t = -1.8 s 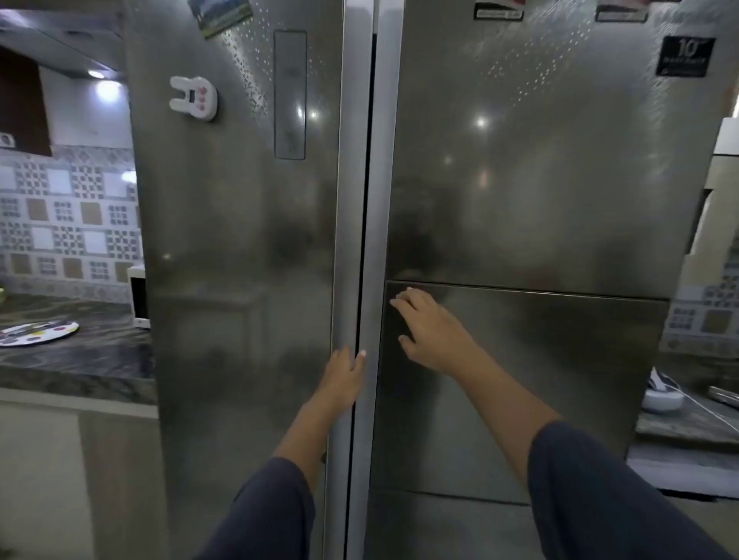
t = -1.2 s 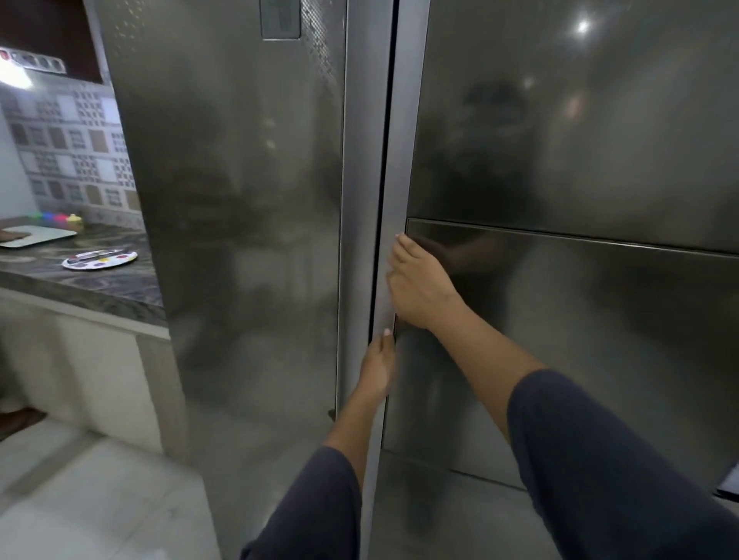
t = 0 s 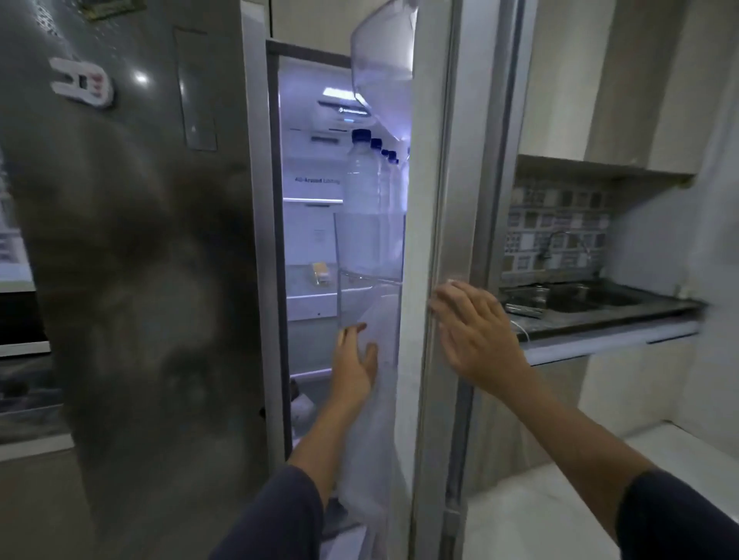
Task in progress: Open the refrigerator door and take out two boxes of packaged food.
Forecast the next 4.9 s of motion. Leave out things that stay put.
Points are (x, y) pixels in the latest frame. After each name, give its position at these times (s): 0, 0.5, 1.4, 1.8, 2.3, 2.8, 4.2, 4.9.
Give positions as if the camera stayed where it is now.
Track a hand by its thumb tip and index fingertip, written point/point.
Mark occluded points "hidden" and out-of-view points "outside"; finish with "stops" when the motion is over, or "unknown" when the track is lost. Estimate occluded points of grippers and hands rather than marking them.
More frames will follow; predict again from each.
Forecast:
steel refrigerator door with bottle shelves: (433, 277) (530, 276) (575, 268) (567, 266) (567, 262) (573, 266) (566, 266) (500, 267)
left hand: (374, 339)/(367, 325) (456, 259)/(445, 245) (568, 257)/(564, 225) (561, 255)/(562, 225) (555, 253)/(549, 225) (547, 253)/(537, 222) (565, 246)/(560, 215) (516, 283)/(514, 252)
right hand: (445, 325)/(432, 298) (512, 280)/(500, 254) (644, 269)/(649, 237) (604, 263)/(610, 232) (579, 249)/(584, 227) (576, 253)/(577, 229) (658, 211)/(680, 205) (575, 271)/(582, 245)

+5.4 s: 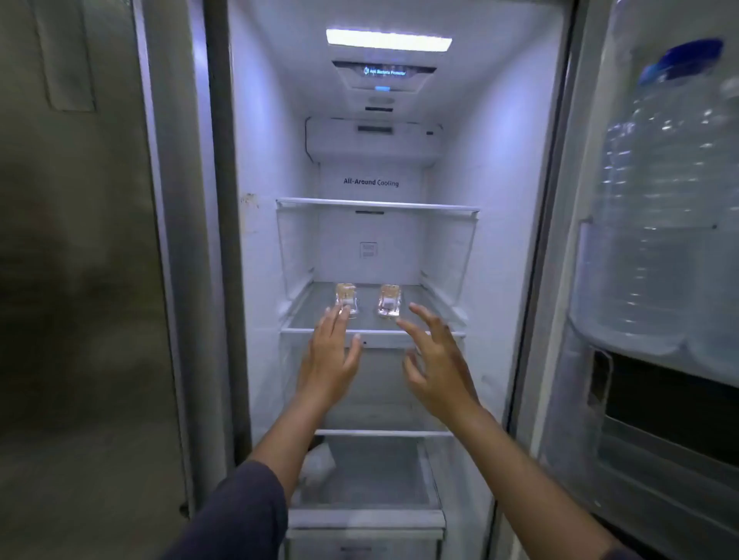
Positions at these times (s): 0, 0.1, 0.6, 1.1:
left hand: (358, 334)/(349, 305) (340, 318)/(331, 295) (340, 302)/(324, 297) (350, 302)/(343, 300)
right hand: (410, 349)/(396, 319) (395, 330)/(389, 305) (388, 305)/(406, 304) (380, 305)/(398, 301)

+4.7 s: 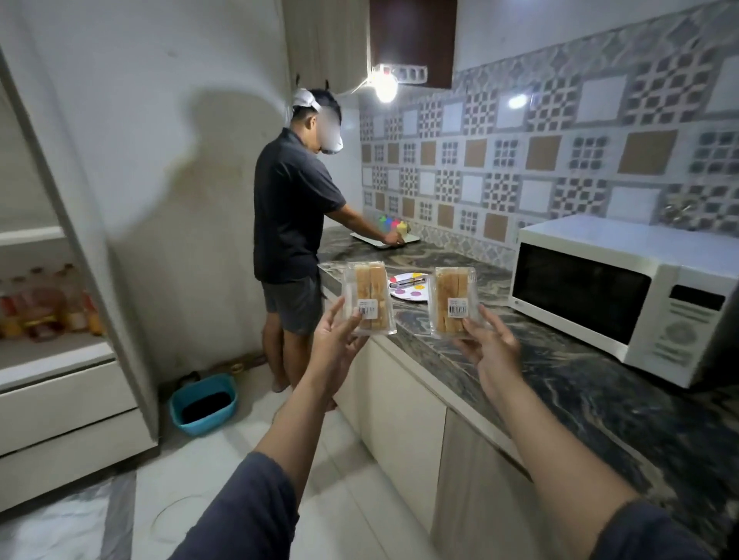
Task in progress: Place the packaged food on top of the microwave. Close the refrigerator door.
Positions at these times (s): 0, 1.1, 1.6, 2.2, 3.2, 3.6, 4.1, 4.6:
clear plastic sandwich box: (369, 297) (579, 212) (591, 212) (587, 209) (519, 197) hidden hidden hidden
clear plastic sandwich box: (454, 300) (634, 216) (645, 215) (633, 209) (550, 198) hidden hidden hidden
left hand: (360, 315)/(350, 298) (574, 226)/(573, 221) (583, 219)/(578, 215) (580, 223)/(574, 220) (579, 316)/(603, 312) outside unknown
right hand: (463, 321)/(476, 304) (653, 236)/(671, 231) (666, 235)/(673, 238) (659, 231)/(666, 234) (590, 361)/(602, 356) outside unknown

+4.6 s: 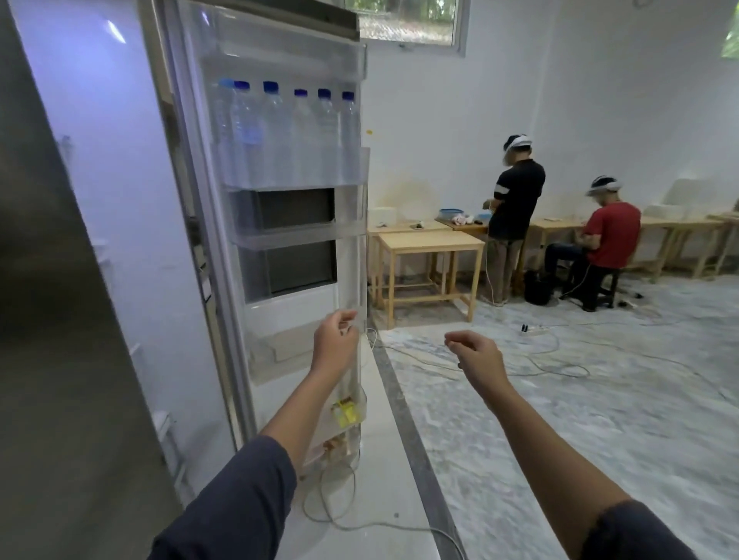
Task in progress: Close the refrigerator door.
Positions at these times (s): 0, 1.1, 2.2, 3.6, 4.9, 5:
steel refrigerator door with bottle shelves: (289, 260) (289, 260) (329, 245) (268, 199) (178, 183) (181, 182)
left hand: (351, 327)/(355, 313) (398, 206)/(396, 200) (369, 203)/(367, 184) (336, 177)/(323, 146) (163, 184)/(139, 146) (162, 188)/(140, 150)
right hand: (452, 343)/(444, 337) (418, 235)/(413, 234) (367, 210)/(365, 211) (303, 193)/(294, 186) (185, 179)/(180, 154) (185, 181)/(179, 156)

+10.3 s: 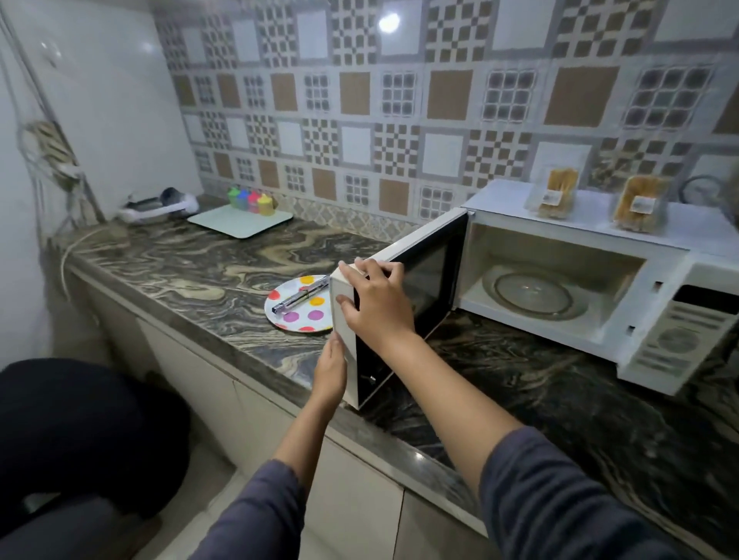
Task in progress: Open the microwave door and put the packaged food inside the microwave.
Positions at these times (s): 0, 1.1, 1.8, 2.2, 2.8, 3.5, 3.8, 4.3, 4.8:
clear plastic sandwich box: (555, 192) (555, 192) (555, 192) (558, 191) (547, 192) (503, 344) (502, 370) stops
clear plastic sandwich box: (641, 202) (641, 202) (641, 202) (636, 203) (623, 209) (578, 379) (591, 413) (601, 422) (603, 416)
white microwave door with dark window: (410, 289) (397, 302) (361, 300) stops
left hand: (337, 332)/(336, 324) (395, 374)/(378, 374) (561, 177)/(524, 170) (575, 203)/(538, 196) (564, 208)/(530, 200) (520, 364)/(493, 337) (515, 394)/(484, 368) (509, 396)/(494, 372) (478, 403)/(476, 385)
right hand: (341, 293)/(341, 258) (439, 294)/(436, 274) (652, 194)/(676, 184) (613, 212)/(644, 211) (623, 224)/(641, 212) (578, 401)/(604, 388) (596, 437)/(617, 423) (610, 438)/(637, 432) (505, 410)/(501, 397)

